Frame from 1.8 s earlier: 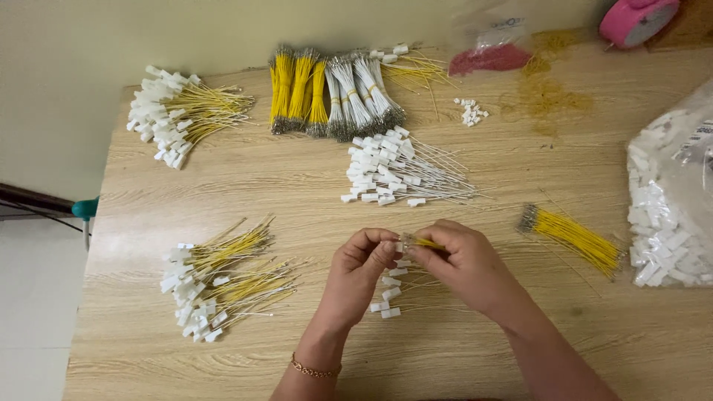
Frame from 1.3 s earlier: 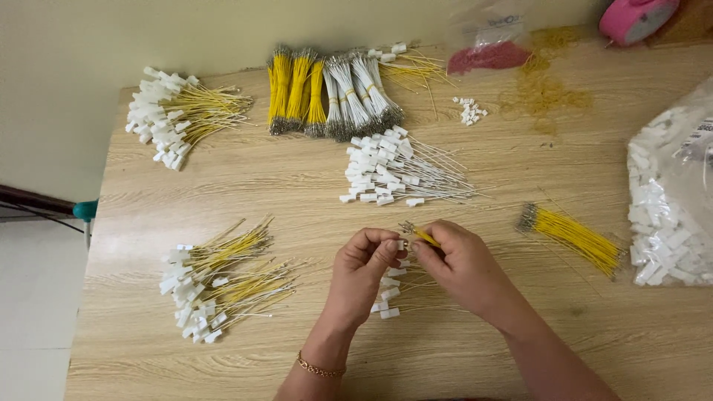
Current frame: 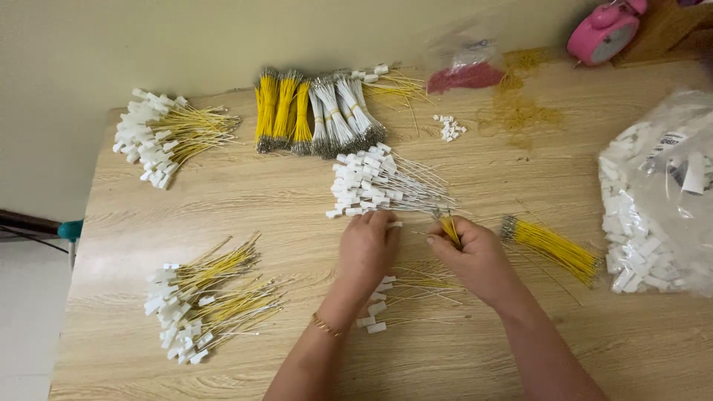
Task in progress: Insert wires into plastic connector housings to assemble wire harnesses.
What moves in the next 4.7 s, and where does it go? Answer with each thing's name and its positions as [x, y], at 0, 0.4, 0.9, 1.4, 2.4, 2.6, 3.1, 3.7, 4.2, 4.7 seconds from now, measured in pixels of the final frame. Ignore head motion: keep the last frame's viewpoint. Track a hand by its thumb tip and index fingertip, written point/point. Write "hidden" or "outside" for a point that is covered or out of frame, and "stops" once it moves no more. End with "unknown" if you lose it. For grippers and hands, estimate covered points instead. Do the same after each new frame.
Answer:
small bunch of yellow wires: [449, 228] [424, 243] [418, 249] [411, 251] [437, 223] [438, 224] [420, 231] [417, 242] stops
white connector with wire: [394, 224] [377, 251] [381, 258] [386, 261] hidden hidden hidden hidden hidden hidden
white connector with wire: hidden hidden hidden hidden hidden hidden [381, 230] [379, 245] [381, 247] [386, 250]
left hand: [395, 228]/[391, 220] [372, 250]/[377, 241] [371, 256]/[379, 252] [377, 257]/[383, 253] [381, 206]/[383, 192] [381, 207]/[384, 198] [384, 233]/[384, 227] [375, 246]/[380, 245] stops
right hand: [432, 241]/[429, 238] [408, 257]/[410, 256] [405, 263]/[410, 256] [401, 263]/[409, 262] [430, 236]/[428, 233] [425, 235]/[421, 236] [412, 244]/[411, 246] [406, 254]/[404, 248] [407, 259]/[407, 251] [404, 259]/[406, 255]

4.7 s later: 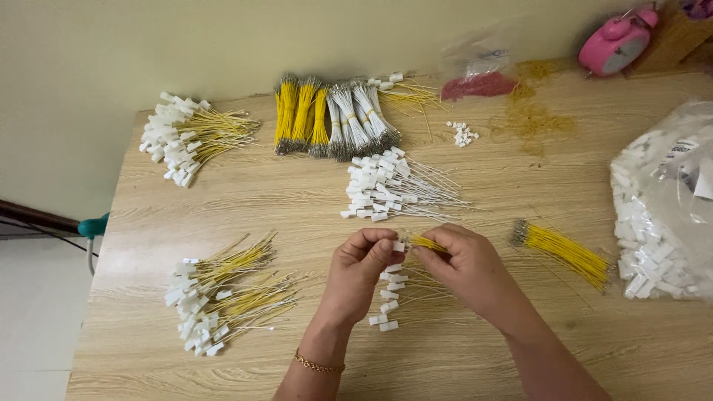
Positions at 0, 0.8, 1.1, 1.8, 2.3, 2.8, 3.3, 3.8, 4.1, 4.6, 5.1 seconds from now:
small bunch of yellow wires: [427, 243] [425, 234] [470, 208] [441, 227] [436, 237] [436, 245] [427, 246] [423, 245] [423, 244] [471, 213] [461, 227]
white connector with wire: hidden hidden hidden [393, 212] [399, 239] [395, 247] [399, 251] [403, 250] [405, 249] hidden hidden
left hand: [387, 242]/[393, 237] [386, 251]/[391, 246] [392, 218]/[390, 205] [391, 218]/[392, 213] [398, 244]/[402, 239] [389, 241]/[396, 239] [390, 248]/[399, 245] [394, 247]/[401, 244] [399, 247]/[404, 245] [398, 233]/[391, 229] [411, 209]/[408, 199]
right hand: [417, 255]/[419, 251] [419, 245]/[419, 261] [463, 218]/[457, 221] [432, 237]/[431, 242] [426, 247]/[426, 245] [417, 252]/[416, 250] [411, 254]/[408, 253] [411, 253]/[419, 256] [413, 251]/[422, 260] [462, 221]/[454, 219] [447, 233]/[440, 228]

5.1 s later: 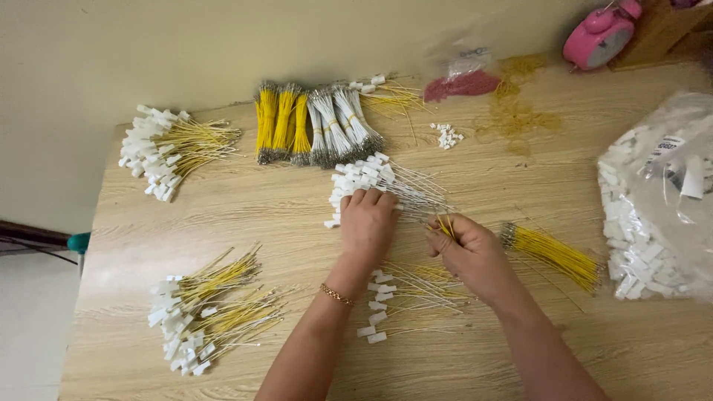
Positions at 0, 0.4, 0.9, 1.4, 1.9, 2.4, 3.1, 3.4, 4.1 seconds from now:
small bunch of yellow wires: [447, 228] [430, 238] [415, 248] [424, 246] [418, 248] [415, 251] [408, 253] [433, 230] [437, 227]
white connector with wire: hidden [373, 235] [383, 253] [377, 251] [381, 253] [385, 257] [390, 258] [377, 267] hidden
left hand: [397, 211]/[393, 201] [381, 240]/[380, 228] [382, 254]/[387, 249] [372, 251]/[378, 244] [374, 253]/[381, 247] [374, 255]/[384, 250] [381, 256]/[388, 253] [379, 255]/[380, 253] [384, 214]/[379, 205]
right hand: [432, 235]/[426, 230] [412, 247]/[410, 241] [398, 260]/[396, 257] [405, 260]/[403, 254] [403, 261]/[409, 255] [401, 263]/[404, 257] [399, 260]/[404, 255] [423, 234]/[417, 242] [427, 237]/[424, 238]

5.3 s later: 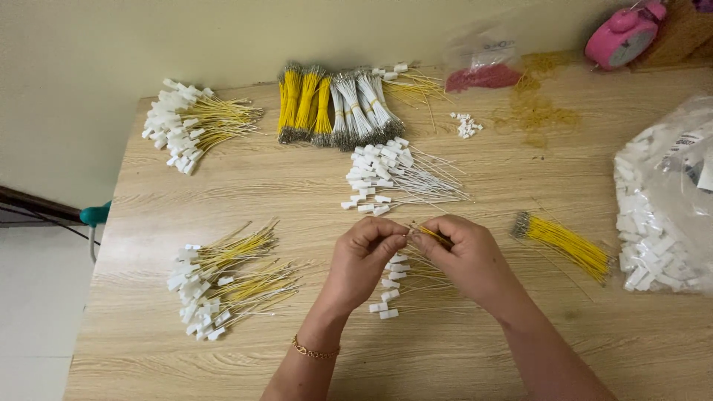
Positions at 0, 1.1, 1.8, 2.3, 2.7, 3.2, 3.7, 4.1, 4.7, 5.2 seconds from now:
small bunch of yellow wires: [432, 234] [431, 234] [465, 197] [461, 202] [464, 211] [441, 225] [439, 232] [435, 230] [443, 221] [449, 218]
white connector with wire: [404, 233] [400, 240] [385, 235] [385, 235] [385, 235] hidden hidden hidden hidden hidden
white connector with wire: hidden hidden hidden hidden [380, 179] [393, 227] [394, 231] [399, 235] [395, 241] hidden
left hand: [401, 239]/[405, 234] [389, 235]/[393, 228] [380, 205]/[379, 200] [384, 174]/[389, 167] [384, 184]/[382, 174] [381, 223]/[393, 223] [379, 225]/[393, 225] [385, 229]/[397, 227] [395, 239]/[391, 233] [386, 206]/[386, 197]
right hand: [417, 240]/[416, 238] [417, 242]/[421, 239] [455, 207]/[446, 208] [458, 209]/[453, 205] [444, 217]/[439, 213] [423, 234]/[425, 229] [420, 240]/[424, 232] [420, 241]/[422, 237] [433, 219]/[429, 233] [440, 224]/[437, 224]

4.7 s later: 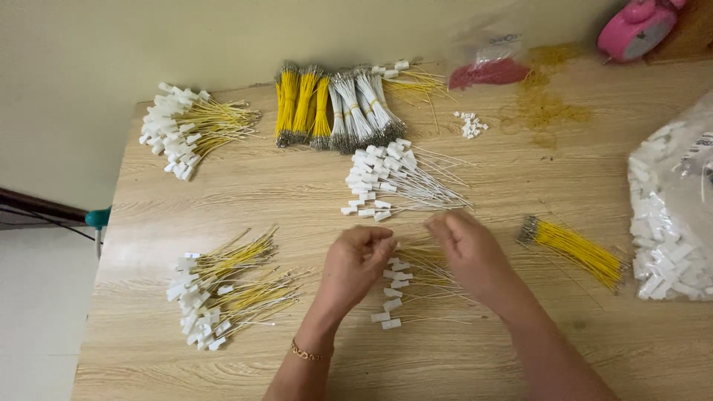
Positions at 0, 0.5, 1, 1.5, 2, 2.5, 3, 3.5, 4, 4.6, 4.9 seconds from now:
small bunch of yellow wires: [443, 224] [450, 221] [435, 230] [426, 231] [429, 238] [437, 237] [431, 238] [423, 238] [428, 237] [459, 218] [443, 234]
white connector with wire: hidden hidden [395, 220] [402, 234] [405, 237] [402, 239] [402, 242] [406, 244] [394, 247] [394, 247] hidden
left hand: [395, 242]/[391, 236] [386, 208]/[385, 198] [400, 226]/[401, 212] [402, 239]/[405, 239] [403, 239]/[408, 241] [395, 237]/[403, 233] [394, 241]/[402, 236] [399, 244]/[405, 241] [360, 222]/[362, 216] [391, 229]/[385, 224] [392, 243]/[389, 231]
right hand: [433, 222]/[429, 236] [441, 227]/[438, 227] [428, 235]/[429, 236] [426, 238]/[425, 239] [431, 234]/[428, 238] [424, 246]/[424, 240] [421, 248]/[421, 246] [417, 248]/[421, 248] [425, 243]/[419, 241] [445, 224]/[438, 213] [429, 241]/[428, 233]

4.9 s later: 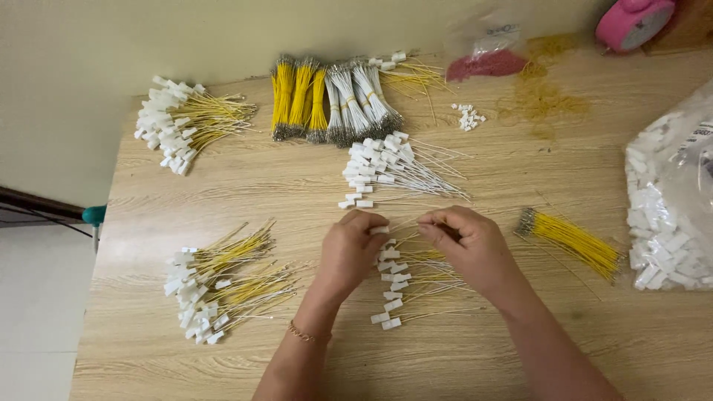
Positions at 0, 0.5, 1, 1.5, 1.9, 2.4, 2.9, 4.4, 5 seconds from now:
small bunch of yellow wires: [437, 225] [423, 230] [410, 234] [415, 235] [411, 238] [410, 232] [419, 230] [421, 237] [419, 237]
white connector with wire: [380, 229] [377, 236] [383, 238] [383, 237] [389, 247] [391, 241] [385, 238] hidden hidden
white connector with wire: hidden [374, 207] [374, 207] [374, 207] [374, 207] [374, 207] [379, 207] [387, 236] [391, 240]
left hand: [387, 235]/[384, 223] [381, 241]/[384, 230] [387, 244]/[389, 236] [387, 242]/[390, 234] [395, 250]/[397, 244] [389, 246]/[390, 237] [371, 212]/[374, 204] [375, 229]/[388, 234] [377, 230]/[391, 238]
right hand: [423, 232]/[422, 225] [409, 239]/[411, 232] [403, 243]/[404, 237] [404, 243]/[409, 242] [404, 244]/[407, 242] [400, 243]/[405, 243] [418, 236]/[416, 238] [410, 243]/[415, 239] [410, 244]/[413, 238]

